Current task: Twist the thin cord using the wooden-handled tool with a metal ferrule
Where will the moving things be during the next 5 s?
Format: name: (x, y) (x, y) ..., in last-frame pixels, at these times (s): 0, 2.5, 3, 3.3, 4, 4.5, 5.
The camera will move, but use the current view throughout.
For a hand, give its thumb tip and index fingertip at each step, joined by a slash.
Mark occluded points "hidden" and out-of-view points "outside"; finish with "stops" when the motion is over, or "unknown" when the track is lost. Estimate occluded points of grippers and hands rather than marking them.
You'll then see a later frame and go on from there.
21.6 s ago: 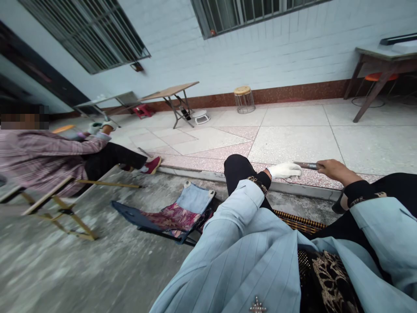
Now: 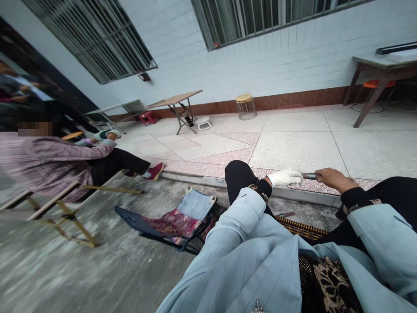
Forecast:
wooden-handled tool with metal ferrule: (312, 177) (310, 166) (310, 181) (308, 182) (311, 170) (308, 180) (311, 167)
right hand: (318, 180)/(316, 179) (312, 172)/(306, 165) (317, 184)/(313, 184) (316, 188)/(305, 183) (316, 174)/(314, 172) (315, 187)/(305, 181) (317, 172)/(315, 167)

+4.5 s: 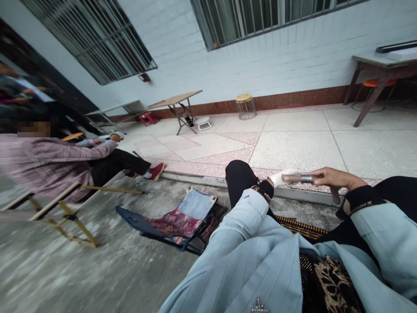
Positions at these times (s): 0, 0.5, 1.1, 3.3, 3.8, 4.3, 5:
wooden-handled tool with metal ferrule: (308, 179) (312, 166) (309, 169) (316, 157) (308, 187) (314, 160) (308, 175)
right hand: (315, 186)/(305, 180) (317, 171)/(315, 167) (312, 175)/(305, 169) (316, 164)/(316, 159) (316, 190)/(310, 188) (315, 166)/(313, 162) (313, 181)/(304, 175)

